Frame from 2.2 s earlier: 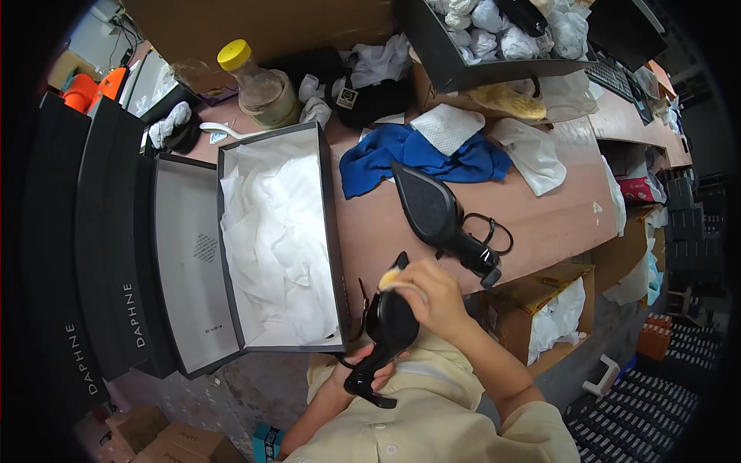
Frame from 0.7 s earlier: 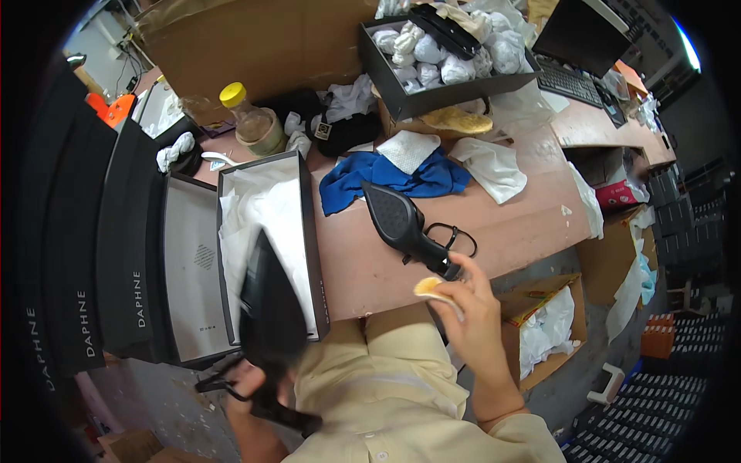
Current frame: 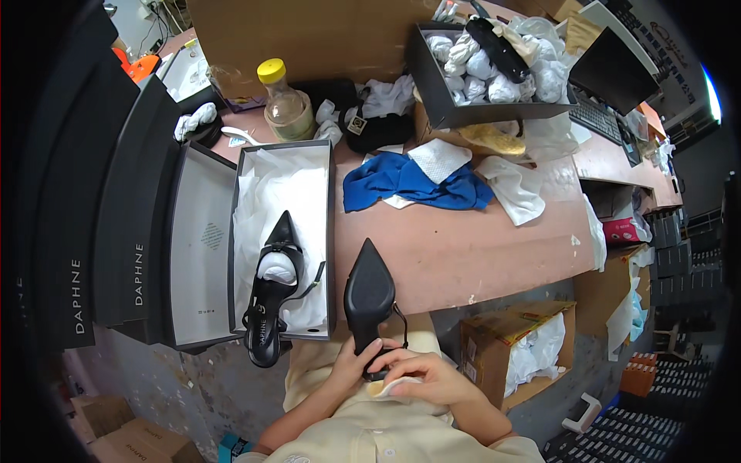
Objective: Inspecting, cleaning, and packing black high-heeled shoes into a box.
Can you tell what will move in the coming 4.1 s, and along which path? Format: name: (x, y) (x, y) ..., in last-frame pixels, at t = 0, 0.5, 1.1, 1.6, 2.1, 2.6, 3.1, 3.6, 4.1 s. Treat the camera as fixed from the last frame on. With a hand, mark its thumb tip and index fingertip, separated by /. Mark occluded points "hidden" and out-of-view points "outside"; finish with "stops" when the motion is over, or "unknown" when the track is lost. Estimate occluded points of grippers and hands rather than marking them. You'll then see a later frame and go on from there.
black high-heeled slingback shoe: (369, 303) (362, 314) (362, 314) (364, 308) (392, 325) (398, 240) (389, 259) (395, 258) (389, 265)
yellow and white insole-shaped cleaning pad: (390, 387) (393, 294) (400, 290) (346, 317) (475, 308) (539, 246) (437, 322) (524, 220) (509, 237)
left hand: (378, 341)/(380, 329) (347, 341)/(371, 346) (345, 338)/(369, 347) (350, 338)/(368, 346) (355, 344)/(399, 342) (427, 286)/(414, 259) (372, 283)/(378, 261) (397, 298)/(396, 285) (382, 296)/(387, 273)
right hand: (397, 389)/(389, 381) (391, 302)/(390, 292) (387, 265)/(386, 257) (353, 324)/(348, 316) (486, 259)/(483, 252) (557, 201)/(558, 200) (437, 302)/(446, 289) (480, 213)/(491, 192) (485, 185)/(498, 174)

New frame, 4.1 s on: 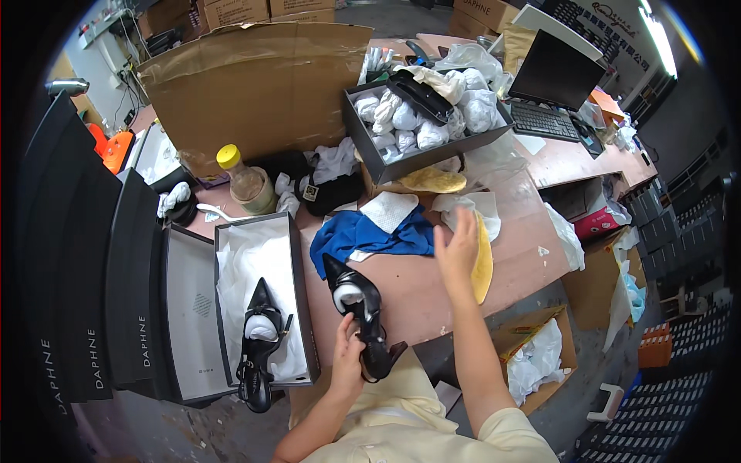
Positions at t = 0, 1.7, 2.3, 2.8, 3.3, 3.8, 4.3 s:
black high-heeled slingback shoe: (360, 313) (403, 316) (393, 327) (383, 303) (385, 341) (410, 355) hidden
left hand: (359, 340)/(361, 320) (398, 384)/(381, 354) (382, 375)/(368, 345) (374, 373)/(364, 341) (396, 376)/(381, 343) (415, 374)/(403, 336) (410, 360)/(409, 345)
right hand: (441, 224)/(452, 211) (201, 254)/(204, 258) (205, 259)/(201, 260) (209, 245)/(209, 247) (203, 249)/(196, 239) (240, 274)/(221, 260) (241, 279)/(221, 265)

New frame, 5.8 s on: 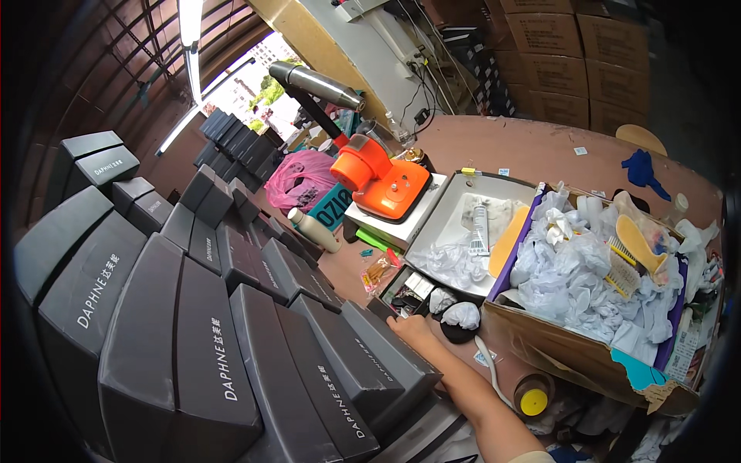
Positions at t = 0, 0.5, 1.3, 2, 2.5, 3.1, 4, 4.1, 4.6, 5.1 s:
black sponge: (383, 310) (403, 317) (467, 400) hidden outside hidden outside outside outside outside
right hand: (396, 330)/(396, 325) (411, 337)/(418, 324) (462, 397)/(479, 370) outside outside unknown

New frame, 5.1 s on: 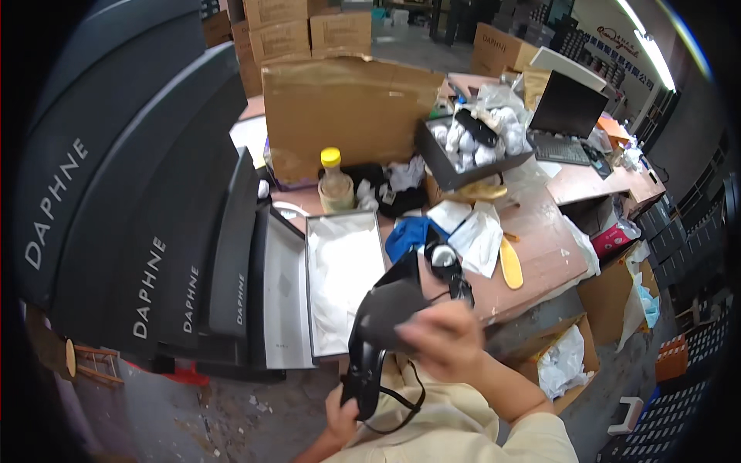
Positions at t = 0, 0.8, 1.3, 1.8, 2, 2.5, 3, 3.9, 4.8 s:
black high-heeled slingback shoe: (370, 341) (407, 284) (411, 278) (415, 277) (415, 279) (411, 279) (421, 284) (432, 272) (428, 274)
black high-heeled slingback shoe: (446, 266) (446, 266) (446, 266) (446, 266) (446, 266) (446, 266) (465, 266) (480, 256) (462, 262)
black sponge: (394, 316) (536, 203) (417, 203) (374, 144) (312, 198) stops
left hand: (359, 396)/(367, 379) (444, 336)/(438, 323) (415, 315)/(421, 315) (427, 314)/(402, 297) (428, 316)/(403, 297) (430, 321)/(401, 302) (430, 322)/(412, 302) (421, 308)/(431, 313) (391, 367)/(387, 348)
right hand: (452, 281)/(443, 257) (537, 207)/(546, 195) (427, 216)/(439, 203) (378, 162)/(389, 151) (329, 212)/(328, 194) (460, 279)/(448, 241) (483, 287)/(483, 262) (517, 293)/(497, 281) (486, 299)/(483, 267)

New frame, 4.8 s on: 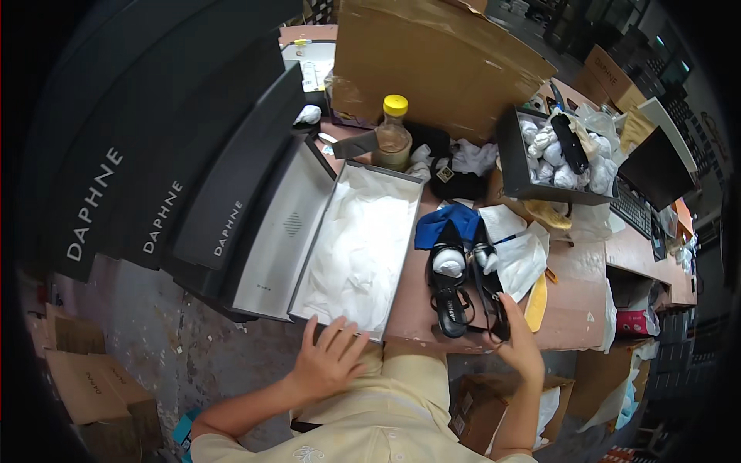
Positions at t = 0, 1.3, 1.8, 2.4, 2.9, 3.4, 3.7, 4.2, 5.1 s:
black high-heeled slingback shoe: (487, 280) (548, 302) stops
white fabric shoe bag: (359, 252) (549, 258) (477, 306) (556, 289) (484, 233) (550, 261) (567, 271) stops
white fabric shoe bag: hidden hidden (372, 237) (243, 235) (412, 334) (405, 148) (418, 197) (431, 219) (456, 217)
white ribbed foam wrapping sheet: (330, 226) (368, 250) (419, 207) (438, 215) (319, 193) stops
left hand: (362, 359)/(367, 341) (333, 245)/(321, 242) (398, 260)/(392, 230) (247, 305)/(242, 293) (391, 288)/(400, 274) (343, 134)/(362, 136) (363, 170)/(369, 185) (415, 178)/(410, 137) (384, 243)/(372, 165)
right hand: (492, 333)/(507, 298) (585, 263)/(583, 248) (479, 273)/(483, 252) (563, 241)/(552, 232) (525, 109)/(506, 95) (542, 259)/(559, 246) (466, 191)/(455, 188) (433, 214)/(438, 204) (529, 186)/(523, 187)

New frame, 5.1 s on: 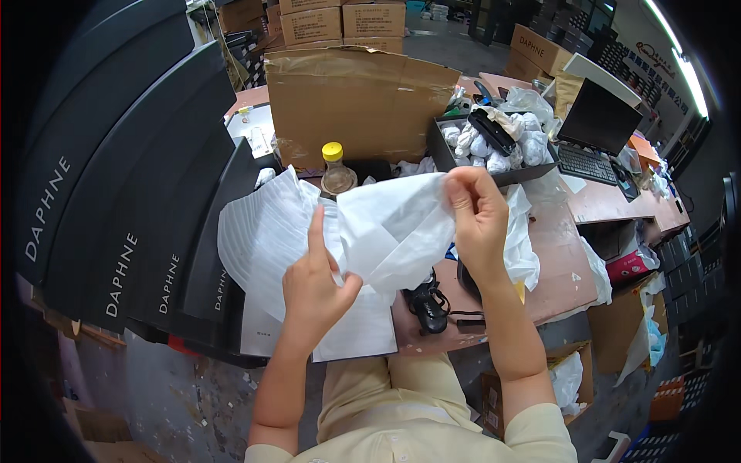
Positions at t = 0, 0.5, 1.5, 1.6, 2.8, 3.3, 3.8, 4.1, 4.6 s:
black high-heeled slingback shoe: (426, 301) (426, 301) (423, 315) (418, 309) (478, 364) (477, 320) (463, 291) (487, 286) (497, 286)
white fabric shoe bag: (394, 229) (348, 221) (379, 239) (383, 231) (455, 258) (467, 300) (459, 274) (475, 277) (486, 276)
left hand: (347, 267)/(320, 208) (291, 191)/(300, 174) (301, 200)/(292, 185) (306, 195)/(297, 180) (505, 320)/(505, 307) (461, 357)/(477, 336) (434, 361)/(436, 338) (420, 331)/(430, 308) (438, 374)/(407, 330)
right hand: (444, 185)/(440, 188) (458, 291)/(449, 279) (413, 320)/(428, 290) (411, 320)/(424, 291) (470, 371)/(468, 337) (490, 317)/(475, 301) (453, 316)/(458, 294) (485, 317)/(492, 297) (484, 309)/(488, 287)

